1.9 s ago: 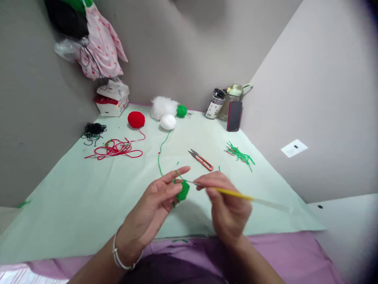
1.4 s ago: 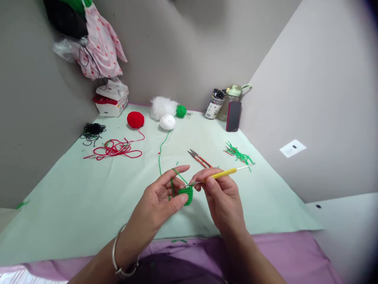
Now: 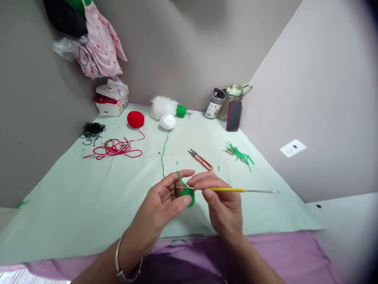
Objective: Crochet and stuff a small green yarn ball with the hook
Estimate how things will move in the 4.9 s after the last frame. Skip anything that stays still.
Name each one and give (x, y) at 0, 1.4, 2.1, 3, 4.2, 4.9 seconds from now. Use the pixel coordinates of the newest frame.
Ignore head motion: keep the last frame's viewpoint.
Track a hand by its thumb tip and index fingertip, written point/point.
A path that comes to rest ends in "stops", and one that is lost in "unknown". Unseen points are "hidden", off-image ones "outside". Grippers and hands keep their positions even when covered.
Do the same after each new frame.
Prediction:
yellow-handled crochet hook: (227, 190) (225, 176) (234, 183) (223, 177) (222, 229) (227, 182)
small green crocheted piece: (188, 196) (184, 196) (183, 193) (188, 196) (185, 192) (182, 202)
left hand: (193, 194)/(191, 172) (186, 192)/(186, 170) (187, 186)/(185, 165) (192, 194)/(191, 169) (192, 193)/(190, 168) (188, 196)/(191, 167)
right hand: (205, 189)/(196, 191) (212, 179)/(201, 185) (213, 183)/(203, 185) (207, 178)/(200, 182) (196, 203)/(186, 197) (209, 186)/(201, 188)

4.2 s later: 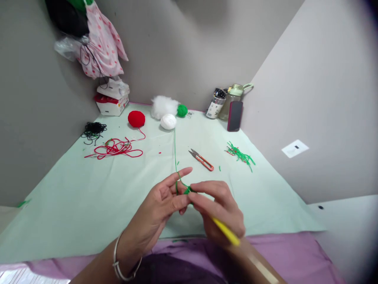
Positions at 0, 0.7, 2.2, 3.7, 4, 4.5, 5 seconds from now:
yellow-handled crochet hook: (223, 229) (229, 182) (206, 237) (220, 188) (222, 177) (229, 182) (206, 235)
small green crocheted piece: (187, 192) (183, 202) (184, 190) (189, 199) (186, 197) (180, 195) (187, 190)
left hand: (193, 192)/(191, 168) (189, 195)/(192, 167) (188, 189)/(183, 162) (194, 199)/(192, 171) (192, 199)/(190, 173) (187, 197)/(191, 173) (188, 190)/(190, 169)
right hand: (197, 202)/(187, 197) (211, 186)/(202, 188) (192, 200)/(179, 200) (198, 189)/(191, 189) (206, 179)/(198, 183) (207, 186)/(198, 189) (193, 199)/(177, 195)

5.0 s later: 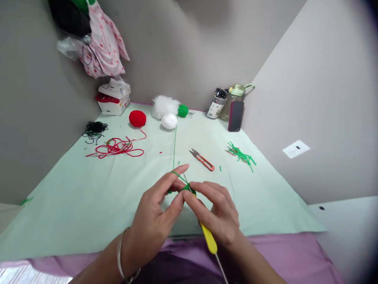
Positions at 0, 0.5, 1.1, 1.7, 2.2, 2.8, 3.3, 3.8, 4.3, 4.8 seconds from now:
yellow-handled crochet hook: (207, 234) (236, 185) (228, 181) (234, 229) (229, 181) (228, 183) (234, 185) (220, 240) (177, 211) (171, 203)
small green crocheted piece: (188, 189) (186, 198) (187, 198) (183, 192) (186, 197) (189, 197) (186, 196) (182, 192) (166, 199) (165, 200)
left hand: (189, 190)/(191, 169) (190, 194)/(192, 171) (190, 195)/(191, 173) (185, 193)/(189, 189) (189, 193)/(189, 174) (190, 193)/(186, 162) (187, 193)/(186, 167) (185, 189)/(185, 177) (166, 188)/(169, 173) (164, 187)/(166, 175)
right hand: (193, 199)/(178, 195) (214, 186)/(205, 187) (212, 183)/(202, 186) (205, 207)/(192, 202) (211, 182)/(202, 185) (209, 184)/(200, 185) (213, 187)/(203, 191) (193, 201)/(183, 203) (168, 194)/(157, 189) (167, 195)/(156, 185)

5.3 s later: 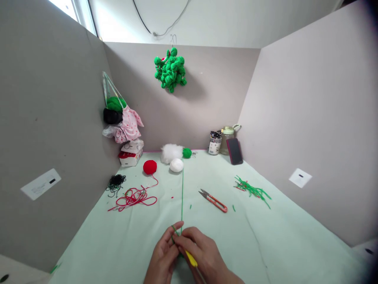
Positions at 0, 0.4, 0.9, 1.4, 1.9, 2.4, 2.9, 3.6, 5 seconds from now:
yellow-handled crochet hook: (190, 257) (191, 260) (199, 254) (241, 279) (224, 250) (218, 225) (224, 234) (230, 245) (223, 236)
small green crocheted piece: (182, 255) (181, 255) (184, 253) (194, 258) (193, 250) (183, 259) (196, 248) (191, 246) (202, 252)
left hand: (181, 238)/(181, 224) (180, 240)/(181, 224) (182, 238)/(178, 223) (192, 245)/(195, 226) (192, 241)/(188, 219) (185, 251)/(198, 230) (194, 243)/(190, 219) (192, 243)/(187, 217) (199, 245)/(198, 224)
right hand: (183, 246)/(173, 244) (185, 250)/(173, 244) (186, 245)/(176, 240) (209, 260)/(197, 252) (199, 243)/(190, 242) (207, 231)/(201, 237) (204, 235)/(197, 237) (208, 241)/(197, 244) (205, 236)/(199, 238)

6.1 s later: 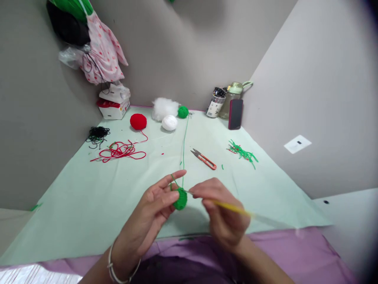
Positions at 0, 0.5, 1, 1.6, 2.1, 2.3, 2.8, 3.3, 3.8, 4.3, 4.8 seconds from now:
yellow-handled crochet hook: (230, 207) (203, 233) (218, 179) (220, 175) (229, 201) (204, 244) (225, 183) (221, 179) (220, 180) (216, 178) (225, 177)
small green crocheted piece: (180, 199) (184, 194) (194, 201) (184, 204) (179, 201) (179, 197) (179, 201) (182, 203) (187, 205) (196, 204) (183, 203)
left hand: (184, 189)/(185, 173) (185, 188)/(185, 172) (192, 204)/(189, 174) (185, 205)/(186, 176) (181, 200)/(187, 179) (186, 195)/(180, 170) (182, 192)/(184, 174) (187, 196)/(183, 169) (189, 197)/(190, 176) (195, 204)/(193, 173) (186, 198)/(184, 171)
right hand: (201, 199)/(189, 195) (189, 201)/(179, 195) (200, 183)/(193, 186) (207, 180)/(197, 188) (202, 202)/(190, 203) (189, 207)/(178, 206) (206, 187)/(198, 189) (205, 182)/(196, 187) (205, 184)/(196, 192) (205, 181)/(198, 188) (212, 180)/(201, 187)

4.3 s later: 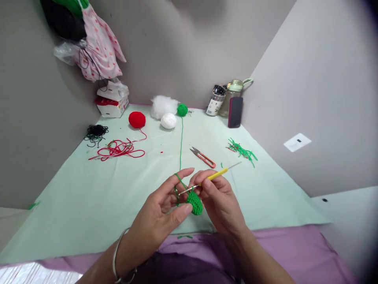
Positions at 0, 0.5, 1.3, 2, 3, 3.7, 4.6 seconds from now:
yellow-handled crochet hook: (215, 176) (224, 175) (240, 200) (212, 255) (224, 180) (223, 180) (227, 179)
small green crocheted piece: (194, 203) (181, 201) (178, 197) (179, 196) (181, 198) (183, 198) (178, 198)
left hand: (193, 202)/(192, 171) (184, 196)/(183, 169) (180, 193)/(180, 173) (182, 196)/(171, 166) (182, 193)/(182, 171) (185, 188)/(185, 171) (184, 198)/(182, 170)
right hand: (204, 179)/(196, 186) (211, 178)/(200, 185) (211, 196)/(200, 197) (188, 208)/(177, 209) (207, 185)/(198, 188) (206, 182)/(197, 184) (210, 184)/(199, 188)

